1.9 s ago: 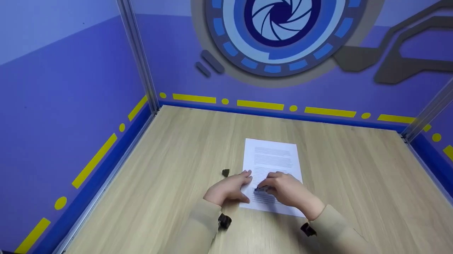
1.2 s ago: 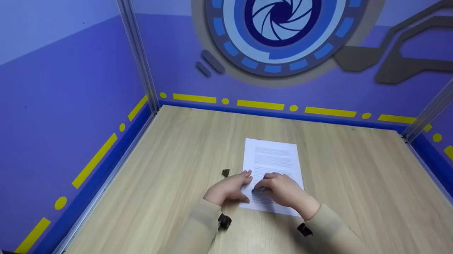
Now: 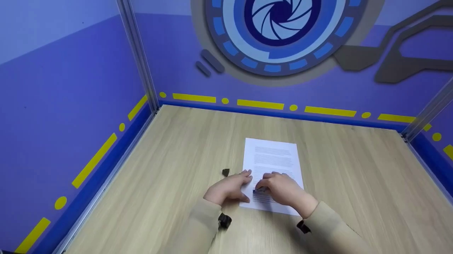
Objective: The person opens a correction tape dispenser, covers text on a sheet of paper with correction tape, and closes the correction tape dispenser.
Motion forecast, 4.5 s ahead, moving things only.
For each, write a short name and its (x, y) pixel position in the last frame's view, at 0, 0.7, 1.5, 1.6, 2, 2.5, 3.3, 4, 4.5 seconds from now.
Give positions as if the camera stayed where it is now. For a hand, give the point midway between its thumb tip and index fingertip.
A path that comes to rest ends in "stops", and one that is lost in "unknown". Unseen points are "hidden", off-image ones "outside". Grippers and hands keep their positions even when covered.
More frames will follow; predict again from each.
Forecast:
blue correction tape dispenser: (260, 190) (262, 190) (267, 191) (267, 191) (268, 190) (270, 191) (274, 191) (278, 191) (281, 192)
right hand: (264, 192) (265, 192) (269, 192) (269, 192) (270, 192) (272, 193) (276, 193) (280, 194) (282, 194)

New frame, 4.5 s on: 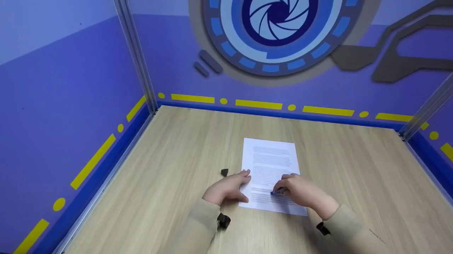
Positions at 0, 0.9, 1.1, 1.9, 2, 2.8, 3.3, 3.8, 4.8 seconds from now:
blue correction tape dispenser: (280, 191) (284, 192) (285, 192) (289, 192) (290, 192) (292, 193) (295, 193) (298, 193) (303, 194)
right hand: (281, 193) (285, 194) (286, 194) (290, 194) (291, 194) (294, 195) (297, 195) (300, 195) (305, 196)

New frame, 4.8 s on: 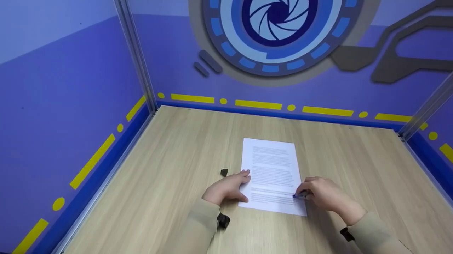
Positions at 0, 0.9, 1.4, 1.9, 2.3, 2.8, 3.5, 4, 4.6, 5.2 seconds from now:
blue correction tape dispenser: (303, 194) (305, 194) (306, 195) (306, 188) (298, 181) (288, 179) (274, 182) (268, 187) (271, 186) (276, 184)
small dark dispenser cap: (224, 172) (224, 172) (224, 172) (224, 172) (224, 172) (224, 172) (224, 172) (226, 172) (241, 169) (253, 172)
right hand: (304, 196) (307, 197) (308, 197) (308, 191) (297, 185) (285, 181) (271, 181) (264, 186) (268, 183) (272, 180)

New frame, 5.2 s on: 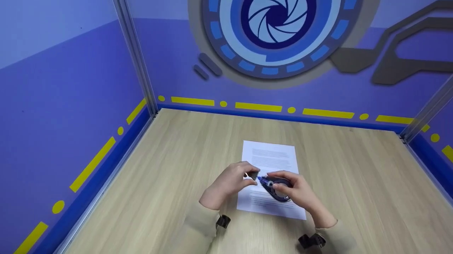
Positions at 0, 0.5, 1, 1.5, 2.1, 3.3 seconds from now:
small dark dispenser cap: (253, 175) (256, 178) stops
left hand: (260, 180) (264, 183) (266, 185) (268, 188) (268, 186) (266, 184)

